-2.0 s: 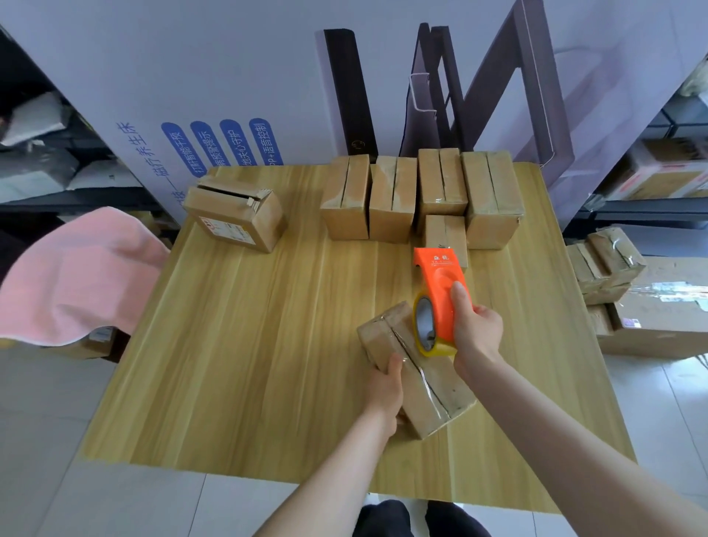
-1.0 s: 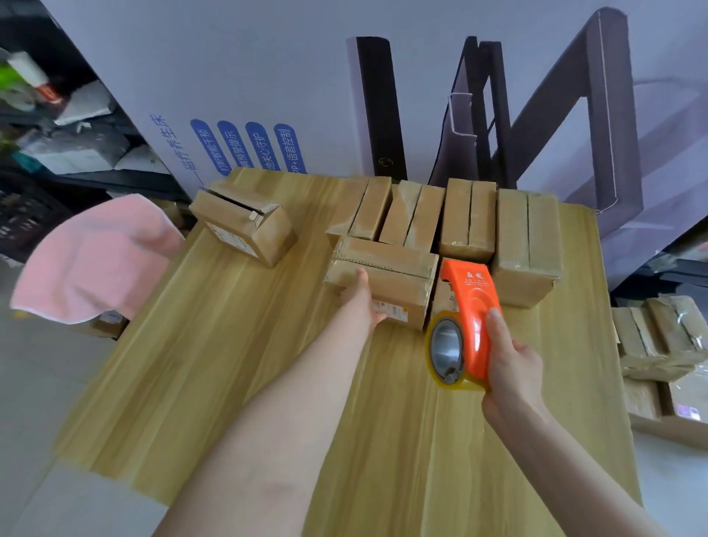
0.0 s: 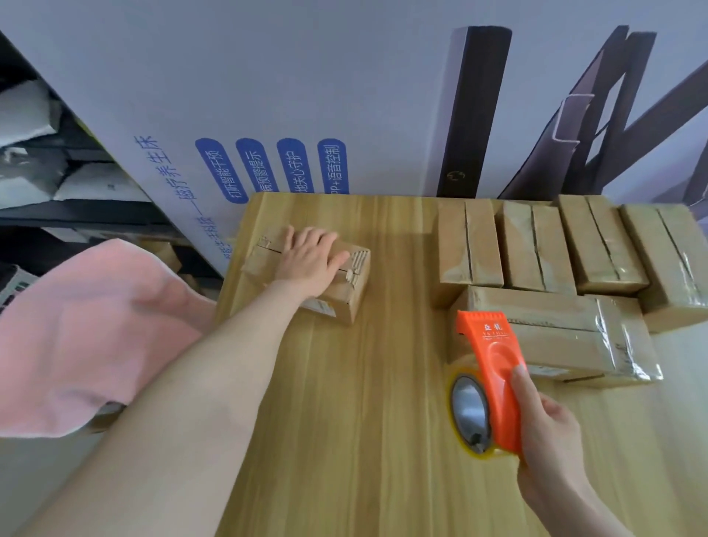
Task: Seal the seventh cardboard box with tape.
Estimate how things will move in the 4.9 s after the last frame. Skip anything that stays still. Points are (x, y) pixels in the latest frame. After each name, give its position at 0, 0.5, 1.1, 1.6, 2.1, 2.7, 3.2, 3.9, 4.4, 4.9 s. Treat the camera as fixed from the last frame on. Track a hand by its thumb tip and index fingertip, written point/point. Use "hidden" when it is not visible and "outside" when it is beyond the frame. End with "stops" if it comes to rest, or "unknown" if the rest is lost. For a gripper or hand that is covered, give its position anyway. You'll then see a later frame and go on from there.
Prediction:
orange tape dispenser with tape roll: (489, 382) (551, 415) outside outside outside outside outside outside outside outside
cardboard box with white label: (308, 273) (368, 371) outside outside stops
left hand: (344, 251)/(335, 235) (433, 354)/(390, 334) outside/(555, 490) outside outside outside outside (695, 493)/outside (490, 455)/(485, 465) (445, 535)/outside
right hand: (514, 365)/(496, 391) (578, 397)/(562, 430) outside outside outside outside unknown

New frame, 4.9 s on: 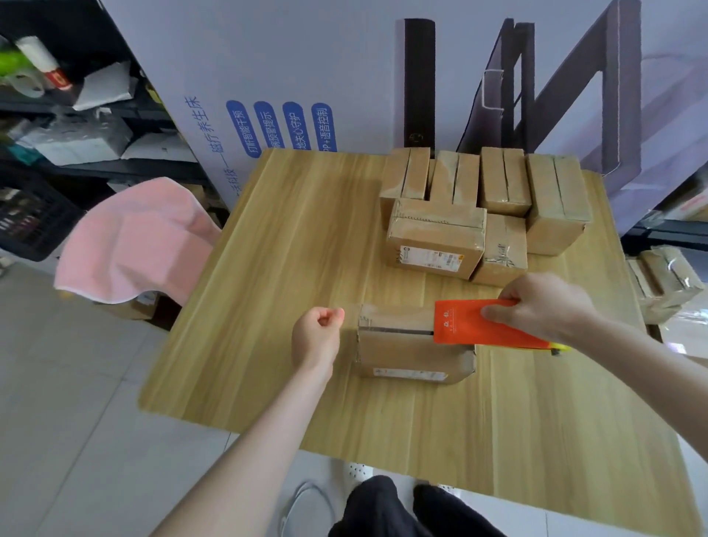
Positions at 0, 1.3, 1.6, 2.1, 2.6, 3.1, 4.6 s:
orange tape dispenser with tape roll: (490, 324) (467, 329) (474, 331) (531, 342) (501, 341) (516, 312) (545, 303)
cardboard box with white label: (414, 344) (414, 341) (416, 338) (416, 337) (417, 336) (407, 351) (400, 360)
left hand: (335, 307)/(336, 316) (411, 305)/(408, 295) (412, 306)/(406, 318) (417, 309)/(406, 314) (446, 329)/(413, 313) (401, 321)/(372, 325) (367, 228)/(372, 215)
right hand: (481, 304)/(503, 313) (462, 307)/(483, 317) (472, 311)/(489, 320) (533, 327)/(547, 335) (499, 320)/(505, 327) (532, 304)/(528, 320) (565, 300)/(558, 309)

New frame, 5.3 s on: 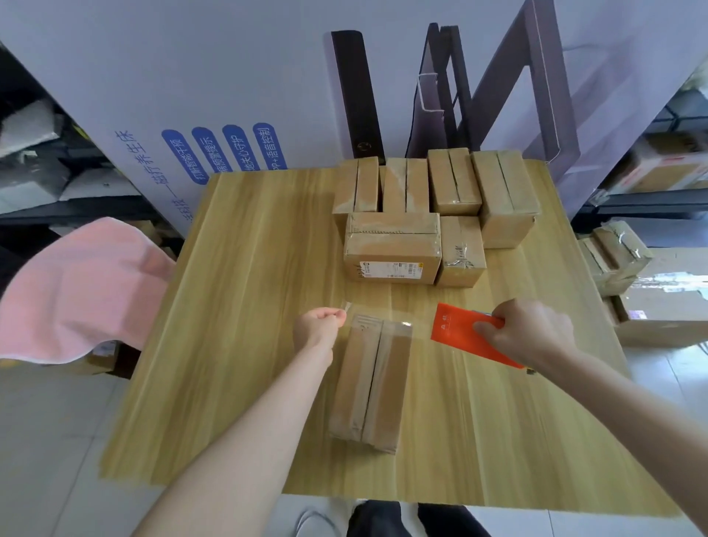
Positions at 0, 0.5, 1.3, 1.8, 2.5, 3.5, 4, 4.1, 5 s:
orange tape dispenser with tape roll: (478, 337) (445, 333) (434, 317) (438, 314) (469, 307) (451, 322) (441, 319) (440, 320) (450, 307)
cardboard box with white label: (372, 382) (376, 385) (393, 378) (401, 365) (413, 369) (406, 369) (410, 376) (410, 382) (402, 357)
left hand: (343, 314)/(342, 311) (340, 322)/(338, 317) (363, 323)/(351, 320) (366, 318)/(361, 322) (387, 321)/(388, 301) (379, 326)/(362, 312) (368, 336)/(373, 300) (374, 332)/(408, 296) (353, 334)/(341, 315)
right hand: (482, 317)/(496, 333) (450, 318)/(468, 330) (416, 313)/(421, 321) (452, 300)/(464, 336) (488, 303)/(478, 332) (473, 320)/(469, 355) (459, 314)/(456, 349) (458, 317)/(452, 350) (469, 304)/(460, 336)

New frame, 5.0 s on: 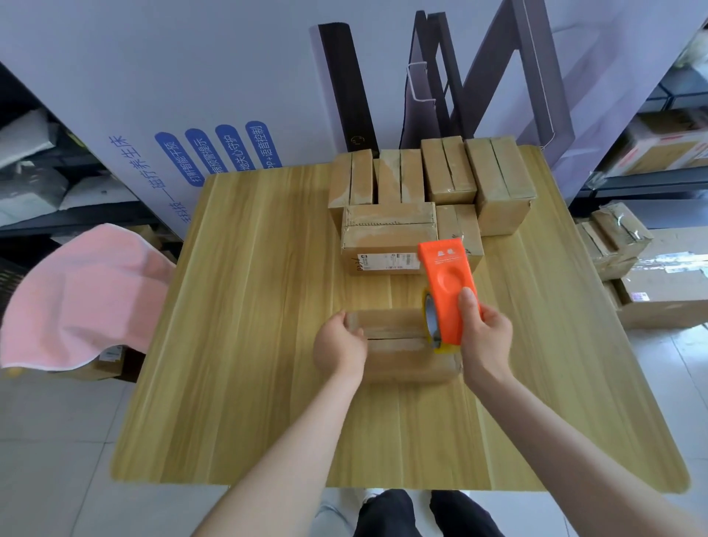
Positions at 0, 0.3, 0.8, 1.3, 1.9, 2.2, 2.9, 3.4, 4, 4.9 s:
orange tape dispenser with tape roll: (447, 293) (466, 293) (442, 275) (417, 270) (484, 333) (484, 353) (454, 332) (442, 306) (447, 304) (448, 309)
cardboard box with white label: (403, 345) (397, 342) (364, 360) (364, 360) (364, 360) (364, 360) (378, 360) (392, 365) (409, 352) (414, 355)
left hand: (353, 326)/(341, 308) (402, 317)/(394, 282) (348, 255)/(372, 273) (359, 227)/(357, 229) (340, 255)/(343, 253) (359, 282)/(365, 285) (348, 293)/(332, 293) (367, 314)/(352, 304) (369, 310)/(359, 308) (400, 307)/(407, 297)
right hand: (465, 289)/(458, 321) (490, 282)/(475, 310) (468, 260)/(450, 293) (437, 262)/(437, 287) (493, 321)/(508, 344) (487, 332)/(503, 356) (457, 315)/(480, 334) (440, 287)/(457, 296) (468, 289)/(469, 322) (468, 297)/(466, 332)

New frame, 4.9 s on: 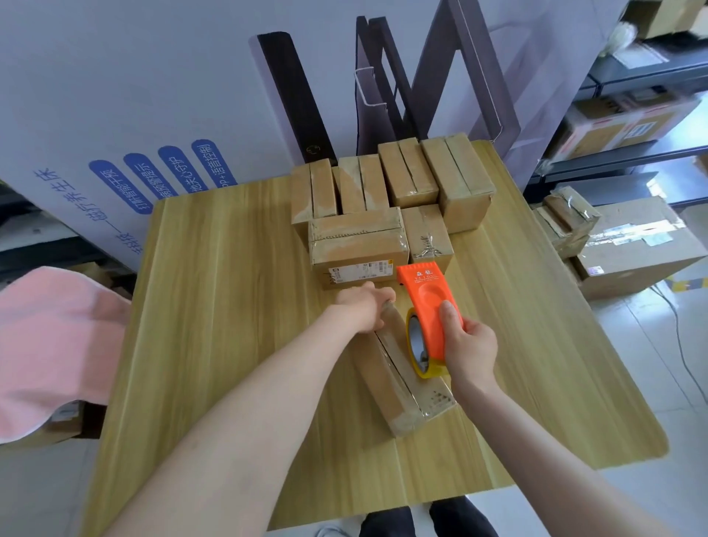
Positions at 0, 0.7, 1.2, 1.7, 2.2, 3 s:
orange tape dispenser with tape roll: (429, 317) (429, 317) (426, 315) (471, 307) (398, 297) (298, 264)
cardboard box with white label: (400, 368) (397, 368) (390, 366) (392, 362) (283, 345) (259, 204)
left hand: (380, 318)/(385, 307) (348, 319)/(338, 316) (343, 325)/(338, 322) (382, 357)/(359, 359) (266, 338)/(241, 353) (257, 193)/(235, 197)
right hand: (447, 302)/(450, 339) (447, 302)/(454, 337) (444, 295)/(442, 329) (493, 292)/(479, 325) (410, 278)/(411, 313) (309, 256)/(304, 279)

